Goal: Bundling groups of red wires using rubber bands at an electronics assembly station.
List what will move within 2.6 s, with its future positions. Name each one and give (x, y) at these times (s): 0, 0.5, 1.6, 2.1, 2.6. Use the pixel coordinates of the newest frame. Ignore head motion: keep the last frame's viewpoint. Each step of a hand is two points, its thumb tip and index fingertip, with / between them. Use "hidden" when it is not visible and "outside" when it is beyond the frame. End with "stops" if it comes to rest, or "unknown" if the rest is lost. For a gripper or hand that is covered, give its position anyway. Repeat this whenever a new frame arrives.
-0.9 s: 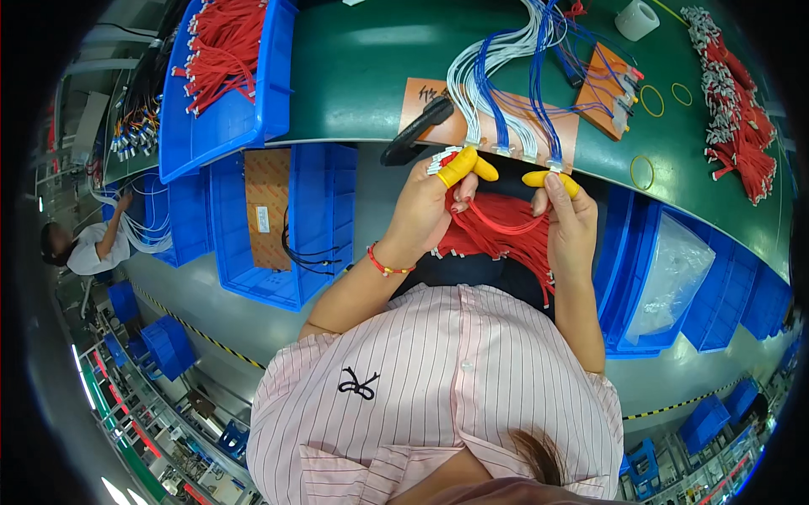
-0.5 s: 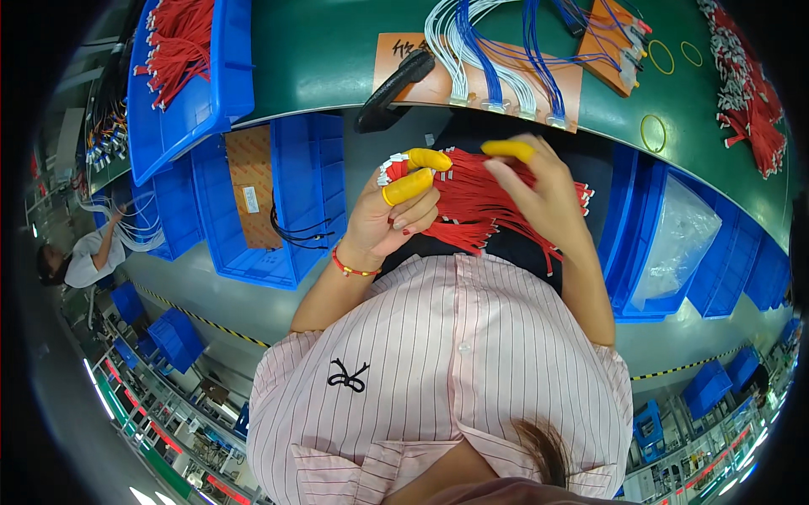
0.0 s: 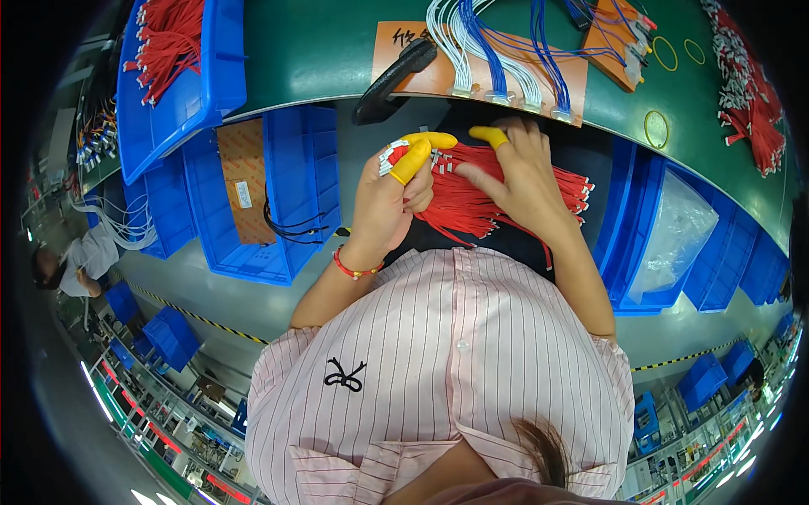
small bunch of red wires with white connectors: (423, 205) (439, 248) (459, 195) (447, 175) (446, 172)
large bunch of red wires: (503, 181) (503, 176) (551, 157) stops
single red wire with white connectors: hidden hidden hidden (523, 174) (499, 177)
left hand: (417, 149)/(445, 146) (434, 205)/(462, 220) (473, 151)/(490, 151) (448, 110)/(470, 122) (450, 104)/(471, 118)
right hand: (470, 169)/(484, 133) (499, 194)/(503, 154) (496, 161)/(503, 150) (601, 192)/(595, 181) (559, 142)/(545, 131)

